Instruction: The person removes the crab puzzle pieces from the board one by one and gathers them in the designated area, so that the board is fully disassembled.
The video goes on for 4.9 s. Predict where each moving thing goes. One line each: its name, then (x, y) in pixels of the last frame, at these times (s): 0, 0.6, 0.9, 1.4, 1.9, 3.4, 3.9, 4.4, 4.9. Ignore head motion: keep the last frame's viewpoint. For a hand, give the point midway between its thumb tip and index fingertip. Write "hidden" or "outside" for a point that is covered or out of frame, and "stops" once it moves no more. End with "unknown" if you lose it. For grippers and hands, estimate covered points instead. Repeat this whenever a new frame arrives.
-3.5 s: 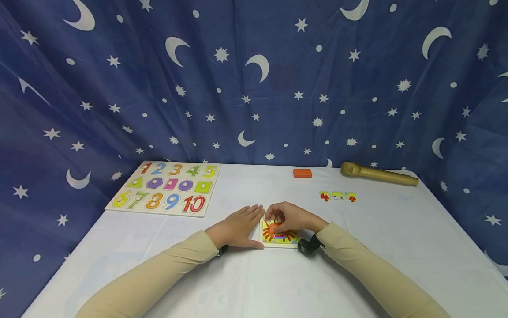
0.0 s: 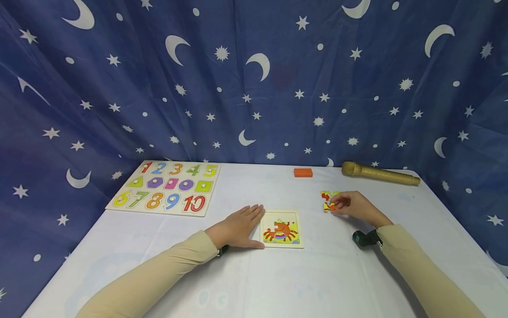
right hand: (331, 208) (331, 207) (331, 206) (331, 206) (330, 206) (304, 212) (284, 222) (283, 226) (281, 226)

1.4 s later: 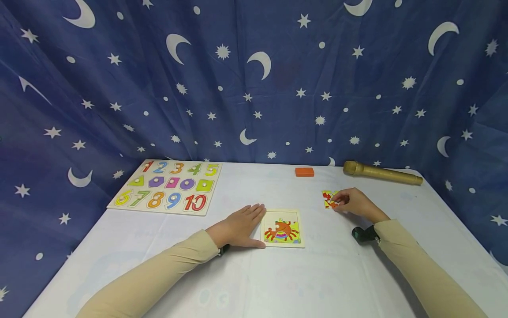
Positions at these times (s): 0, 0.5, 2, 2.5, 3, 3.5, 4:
right hand: (333, 205) (332, 206) (305, 211) (285, 221) (284, 225) stops

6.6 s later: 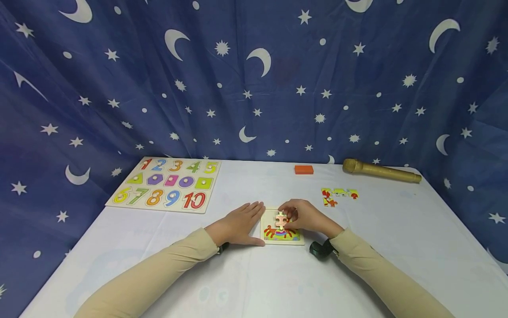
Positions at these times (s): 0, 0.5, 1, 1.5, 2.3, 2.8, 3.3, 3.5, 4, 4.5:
orange jigsaw piece with crab's body: (281, 220) (286, 218) (300, 220) (323, 216) (346, 203) stops
right hand: (280, 220) (286, 217) (300, 220) (324, 215) (348, 203) (346, 201) (346, 203) (345, 203) (346, 203) (347, 199)

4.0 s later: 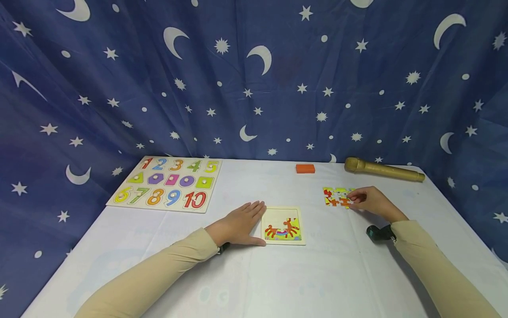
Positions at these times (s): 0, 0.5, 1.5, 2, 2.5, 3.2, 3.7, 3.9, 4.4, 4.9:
right hand: (347, 203) (349, 198) (302, 216) (293, 222) stops

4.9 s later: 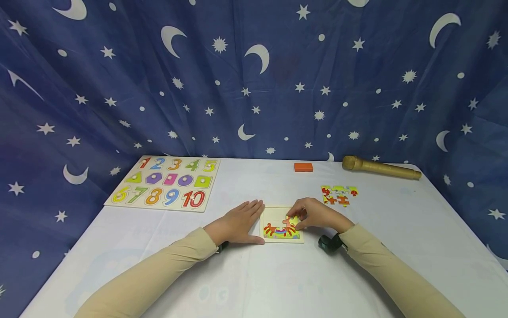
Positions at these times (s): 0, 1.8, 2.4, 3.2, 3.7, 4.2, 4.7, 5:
yellow and orange jigsaw piece with crab's right side: (291, 221) (322, 212) (355, 202) stops
right hand: (291, 224) (323, 214) (355, 203) stops

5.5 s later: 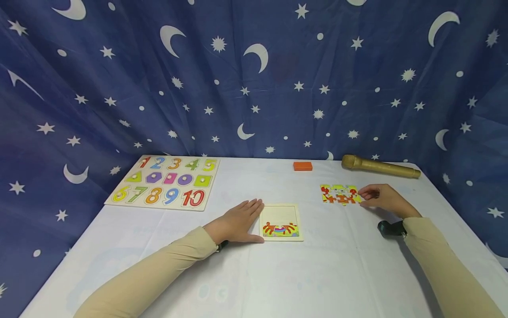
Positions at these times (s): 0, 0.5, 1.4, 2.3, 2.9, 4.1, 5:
right hand: (357, 199) (358, 197) (298, 215) (273, 230) stops

